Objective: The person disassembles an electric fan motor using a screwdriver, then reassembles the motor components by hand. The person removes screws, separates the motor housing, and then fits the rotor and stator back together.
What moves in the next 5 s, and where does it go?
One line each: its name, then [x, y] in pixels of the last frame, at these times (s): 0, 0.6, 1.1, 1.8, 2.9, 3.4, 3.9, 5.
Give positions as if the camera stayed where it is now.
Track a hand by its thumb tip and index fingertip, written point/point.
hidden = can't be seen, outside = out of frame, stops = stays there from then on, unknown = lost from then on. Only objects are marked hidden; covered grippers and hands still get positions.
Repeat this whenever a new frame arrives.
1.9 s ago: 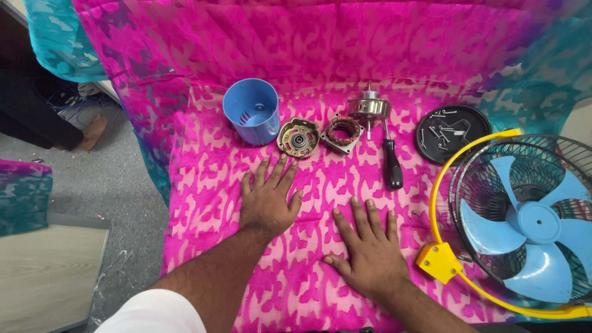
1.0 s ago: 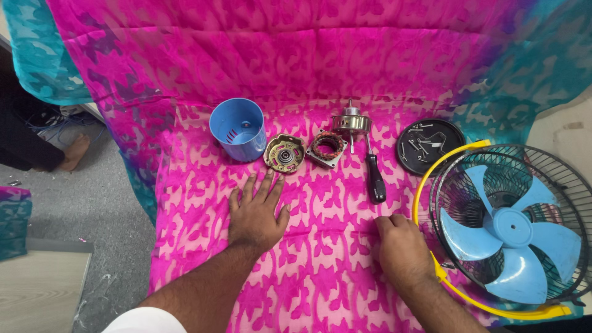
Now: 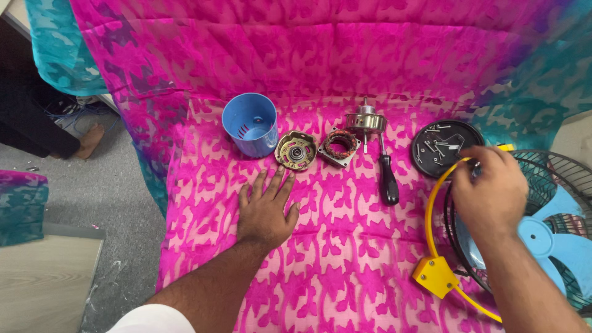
black-handled screwdriver: [387, 171] [385, 169] [388, 149] [391, 136] [390, 123] stops
fan grille with blue blades and yellow bracket: [533, 237] [533, 237] [533, 237] [533, 237] [527, 232] [529, 223] [531, 223] [524, 200]
black round tray of screws: [447, 148] [447, 148] [447, 148] [447, 148] [447, 148] [447, 148] [447, 148] [418, 151]
left hand: [292, 206]/[287, 175] [293, 204]/[287, 175] [291, 203]/[285, 173] [291, 203]/[285, 172] [297, 203]/[292, 172] [298, 203]/[292, 172] [306, 189]/[296, 167] [391, 201]/[391, 168]
right hand: [461, 167]/[465, 159] [376, 193]/[398, 171] [379, 159]/[393, 153] [379, 141]/[397, 136] [580, 268]/[573, 279] [584, 267]/[571, 269] [584, 265]/[575, 265] [580, 236]/[571, 238]

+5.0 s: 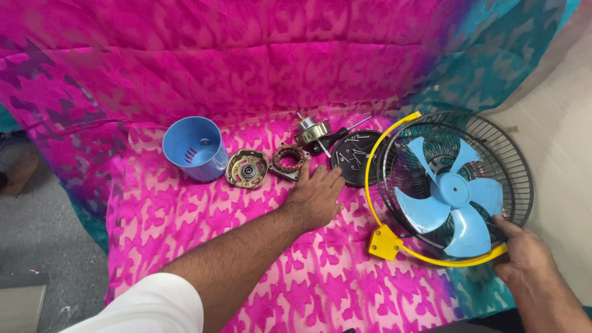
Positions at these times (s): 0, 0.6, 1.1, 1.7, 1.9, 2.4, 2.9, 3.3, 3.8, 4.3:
fan grille with blue blades and yellow bracket: [453, 190] [444, 181] [432, 179] stops
shallow brass motor end cap: [247, 169] [247, 169] [247, 169] [247, 169] [247, 169] [247, 169] [247, 169] [247, 169] [239, 172] [251, 197]
left hand: [341, 206]/[338, 175] [324, 237]/[319, 204] [254, 248]/[230, 212] [222, 213]/[166, 180] [222, 178]/[161, 149] [223, 173]/[155, 148] [216, 170]/[157, 147] [215, 163]/[151, 169] [273, 208]/[254, 174] [264, 216]/[237, 178]
right hand: [499, 216]/[493, 218] [492, 202]/[481, 203] [319, 263]/[332, 219] [307, 271]/[321, 226] [295, 271]/[306, 226] [295, 269]/[305, 229] [296, 268]/[305, 226] [300, 258]/[312, 219] [275, 182]/[289, 139] [276, 172]/[295, 142]

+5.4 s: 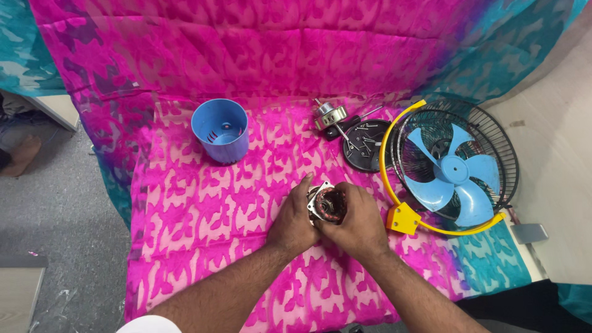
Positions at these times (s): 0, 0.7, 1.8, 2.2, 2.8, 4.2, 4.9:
deep brass motor housing: [330, 117] [330, 117] [330, 117] [330, 117] [330, 117] [331, 116] [339, 104]
right hand: [321, 220]/[337, 190] [313, 212]/[346, 194] [324, 222]/[345, 191] [340, 218]/[343, 193] [337, 220]/[345, 194] [330, 130]/[351, 107] [342, 99]/[348, 95]

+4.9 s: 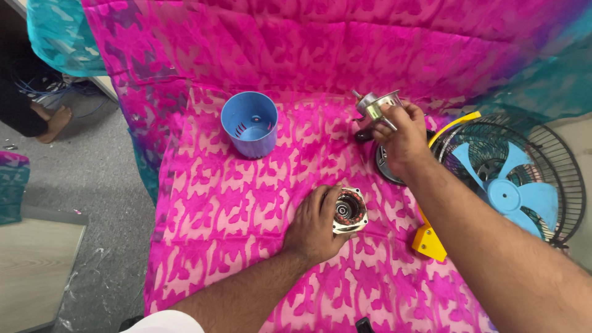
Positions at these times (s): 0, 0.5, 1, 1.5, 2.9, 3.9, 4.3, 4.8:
shallow brass motor end cap: [343, 211] [352, 229] stops
stator with copper windings: [348, 210] [358, 225] stops
silver rotor with shaft: [367, 102] [406, 161] [409, 166] [386, 141] [361, 133] [292, 121] [353, 148] [377, 161]
deep brass motor housing: [379, 109] [412, 181] [419, 191] [400, 161] [382, 156] [422, 203] [391, 192] [402, 188]
left hand: [353, 235]/[335, 185] [369, 187]/[344, 143] [424, 193]/[404, 141] [379, 149]/[379, 128] [373, 131]/[359, 121] [296, 120]/[290, 102] [364, 157]/[357, 120] [389, 180]/[390, 134]
right hand: [384, 104]/[390, 100] [448, 171]/[399, 160] [454, 188]/[402, 167] [422, 177]/[393, 158] [401, 183]/[389, 191] [468, 190]/[401, 184] [439, 180]/[385, 166] [440, 176]/[389, 157]

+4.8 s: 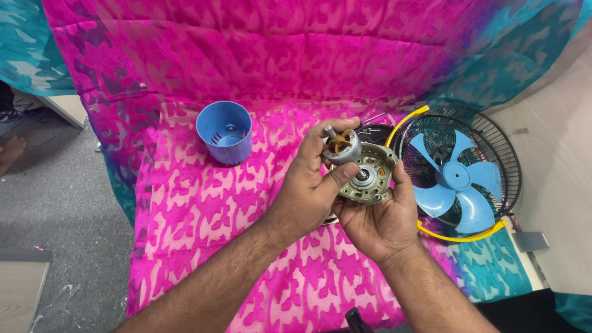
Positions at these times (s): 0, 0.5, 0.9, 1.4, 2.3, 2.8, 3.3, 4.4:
stator with copper windings: [332, 207] [332, 207] [332, 207] [332, 207] [332, 207] [332, 207] [332, 207] [349, 173]
silver rotor with shaft: [342, 147] [338, 142] [377, 169] [367, 175] [356, 172] [356, 169] [316, 163] [297, 175]
deep brass motor housing: [367, 174] [367, 172] [378, 190] [372, 187] [357, 180] [352, 176] [316, 170] [296, 181]
left hand: [356, 168]/[351, 127] [356, 159]/[345, 121] [386, 192]/[387, 146] [377, 194]/[385, 155] [364, 207]/[349, 136] [357, 206]/[358, 138] [334, 198]/[308, 133] [316, 203]/[288, 153]
right hand: [399, 163]/[354, 151] [401, 165]/[365, 148] [400, 166]/[363, 152] [400, 171]/[362, 160] [372, 169]/[364, 152] [371, 175]/[359, 149] [370, 179]/[365, 166] [336, 190]/[354, 153]

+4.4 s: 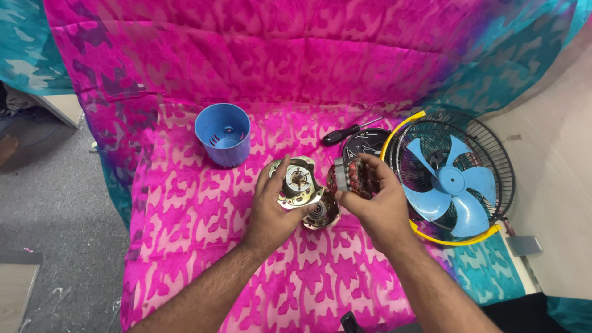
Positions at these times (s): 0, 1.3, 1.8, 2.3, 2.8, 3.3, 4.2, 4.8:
stator with copper windings: [354, 179] [344, 175] [344, 174] [352, 167] [378, 174] [380, 176] [375, 174] [346, 179]
silver rotor with shaft: [297, 179] [348, 173] [347, 174] [349, 166] [374, 173] [379, 175] [372, 173] [342, 177]
deep brass motor housing: [296, 184] [323, 181] [323, 176] [326, 164] [362, 197] [371, 201] [373, 183] [338, 196]
left hand: [316, 207]/[288, 156] [353, 196]/[310, 142] [355, 199]/[313, 144] [358, 193]/[316, 138] [382, 209]/[338, 133] [370, 180]/[351, 133] [347, 148]/[357, 139] [328, 156]/[338, 161]
right hand: [337, 194]/[354, 157] [333, 196]/[357, 142] [331, 199]/[355, 144] [325, 192]/[364, 142] [422, 151]/[390, 134] [406, 160]/[393, 141] [399, 160]/[400, 135] [379, 159]/[365, 146]

